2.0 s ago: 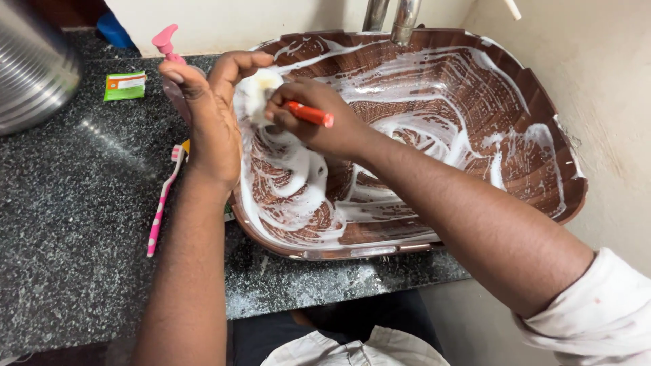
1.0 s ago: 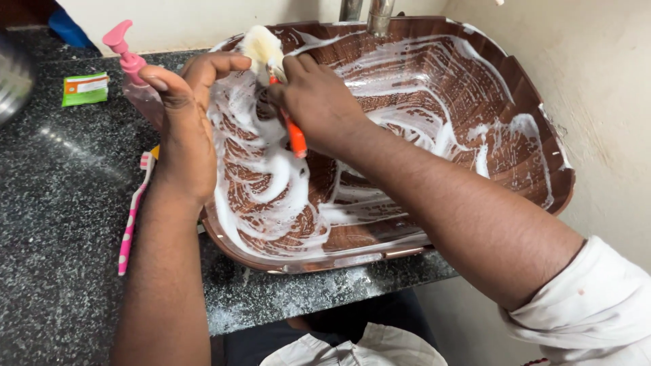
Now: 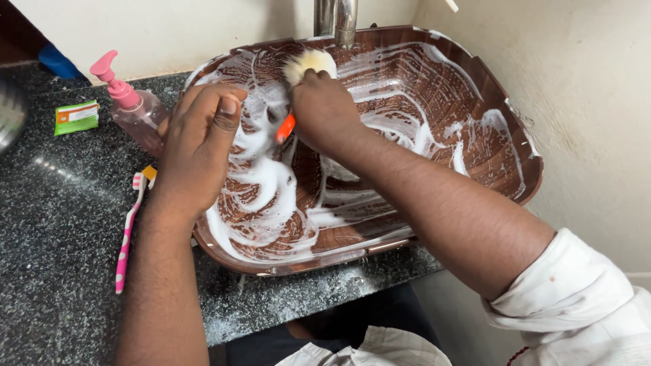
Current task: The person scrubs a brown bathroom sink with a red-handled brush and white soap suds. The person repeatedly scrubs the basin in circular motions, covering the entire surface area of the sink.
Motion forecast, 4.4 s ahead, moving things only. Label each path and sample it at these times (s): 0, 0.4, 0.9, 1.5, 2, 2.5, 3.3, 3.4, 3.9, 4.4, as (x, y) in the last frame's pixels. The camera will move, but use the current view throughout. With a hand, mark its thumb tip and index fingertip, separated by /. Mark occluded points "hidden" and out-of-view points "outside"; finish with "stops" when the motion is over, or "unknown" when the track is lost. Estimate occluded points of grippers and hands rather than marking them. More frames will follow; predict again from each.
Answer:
red-handled brush: (298, 99) (354, 67) (369, 65) (392, 60) (351, 71) (314, 95) (436, 35) (435, 37) (498, 56) (523, 83)
left hand: (230, 98)/(240, 97) (232, 98)/(241, 97) (244, 99)/(247, 100) (241, 96)/(244, 100) (244, 100)/(248, 104) (248, 102)/(247, 108) (250, 107)/(247, 119) (246, 105)/(247, 113) (253, 106)/(248, 116) (251, 102)/(247, 114)
right hand: (305, 110)/(302, 107) (346, 88)/(361, 77) (372, 73)/(373, 67) (376, 52)/(383, 54) (353, 77)/(350, 75) (307, 104)/(312, 96) (405, 36)/(420, 55) (408, 28)/(425, 46) (472, 45)/(490, 71) (505, 94)/(519, 83)

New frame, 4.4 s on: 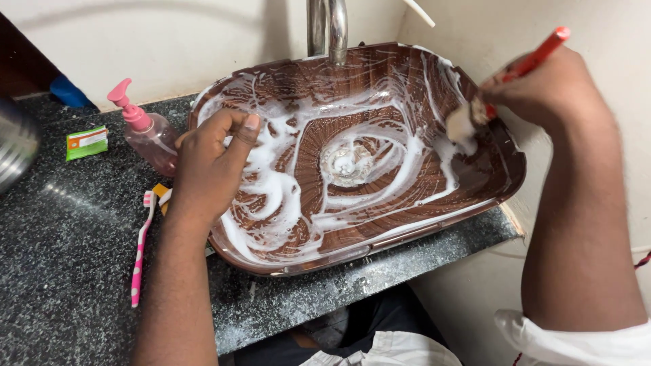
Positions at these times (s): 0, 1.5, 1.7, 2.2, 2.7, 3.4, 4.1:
red-handled brush: (500, 86) (436, 151) (434, 117) (367, 192) (319, 186) (333, 112) (373, 117)
right hand: (485, 97)/(497, 87) (429, 162)/(433, 155) (410, 125)/(422, 121) (372, 205)/(363, 197) (318, 197)/(311, 196) (321, 117)/(325, 109) (379, 140)/(388, 139)

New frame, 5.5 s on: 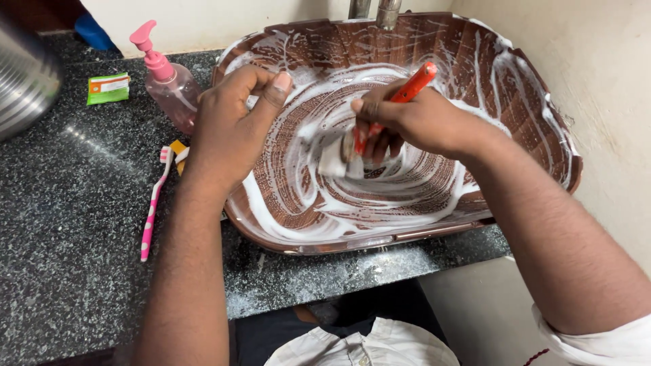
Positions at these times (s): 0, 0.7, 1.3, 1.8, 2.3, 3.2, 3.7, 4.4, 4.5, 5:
red-handled brush: (374, 122) (414, 107) (416, 105) (327, 121) (347, 100) (321, 154) (304, 140) (292, 96) (284, 94) (280, 103)
left hand: (287, 80)/(280, 93) (289, 84)/(281, 97) (290, 83)/(283, 94) (287, 85)/(278, 94) (261, 66)/(274, 85) (196, 59)/(262, 77) (146, 81)/(260, 69) (135, 85)/(261, 68) (147, 85)/(264, 74) (179, 83)/(269, 69)
right hand: (359, 101)/(367, 134) (400, 87)/(400, 109) (401, 100)/(420, 125) (318, 123)/(326, 137) (335, 104)/(335, 100) (320, 136)/(328, 164) (293, 153)/(300, 160) (281, 106)/(273, 112) (281, 108)/(272, 107) (277, 109)/(275, 107)

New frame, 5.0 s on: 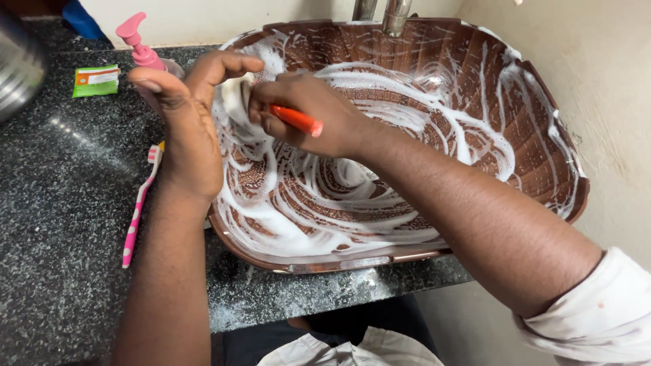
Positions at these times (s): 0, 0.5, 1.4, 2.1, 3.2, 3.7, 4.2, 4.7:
red-handled brush: (270, 110) (289, 101) (376, 61) (388, 60) (390, 59) (395, 50) (400, 69) (455, 71)
left hand: (139, 95)/(256, 75) (274, 98)/(260, 80) (283, 101)/(269, 90) (284, 104)/(269, 94) (291, 99)/(276, 90) (288, 104)/(274, 93) (293, 105)/(279, 95) (290, 109)/(277, 99)
right hand: (266, 117)/(264, 114) (292, 118)/(295, 109) (352, 75)/(357, 71) (386, 71)/(391, 68) (376, 71)/(382, 70) (407, 64)/(391, 59) (394, 77)/(396, 77) (436, 82)/(447, 87)

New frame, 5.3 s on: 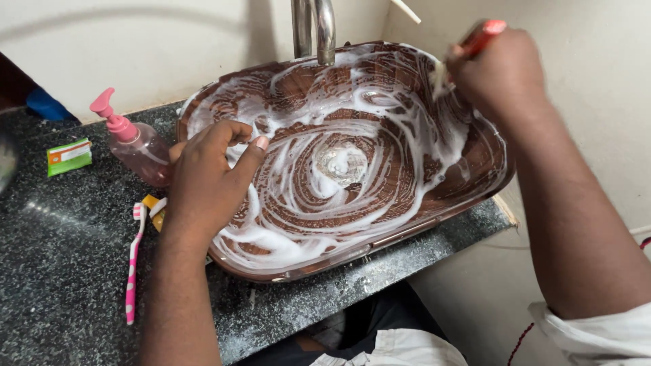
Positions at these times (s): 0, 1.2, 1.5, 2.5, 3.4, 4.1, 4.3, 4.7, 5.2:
red-handled brush: (461, 56) (435, 182) (438, 162) (300, 181) (346, 123) (335, 141) (351, 132) (338, 139) (340, 108)
left hand: (264, 147)/(249, 140) (262, 145)/(248, 144) (260, 147)/(247, 144) (253, 142)/(242, 141) (251, 143)/(241, 141) (256, 142)/(244, 141) (255, 142)/(244, 140) (254, 144)/(244, 141) (246, 141)/(240, 140)
right hand: (449, 53)/(467, 65) (418, 175)/(432, 188) (424, 158)/(430, 157) (298, 194)/(289, 197) (331, 126)/(344, 134) (316, 136)/(333, 158) (334, 129)/(354, 147) (315, 122)/(336, 150) (335, 97)/(336, 112)

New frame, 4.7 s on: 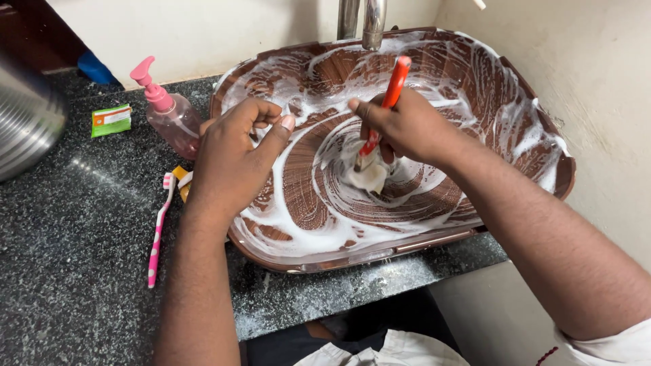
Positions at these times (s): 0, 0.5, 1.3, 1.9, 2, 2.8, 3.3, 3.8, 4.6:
red-handled brush: (378, 128) (384, 95) (318, 130) (364, 169) (354, 176) (327, 181) (323, 170) (298, 149) (287, 118)
left hand: (290, 124)/(280, 120) (283, 120)/(276, 119) (240, 89)/(265, 100) (209, 83)/(242, 91) (197, 87)/(243, 90) (159, 107)/(241, 86) (158, 107)/(243, 84) (177, 107)/(250, 90) (170, 109)/(246, 82)
right hand: (356, 107)/(374, 140) (380, 81)/(378, 98) (310, 147)/(312, 134) (358, 184)/(352, 188) (347, 202)/(342, 210) (318, 188)/(319, 202) (308, 176)/(308, 188) (291, 166)/(285, 173) (274, 119)/(273, 126)

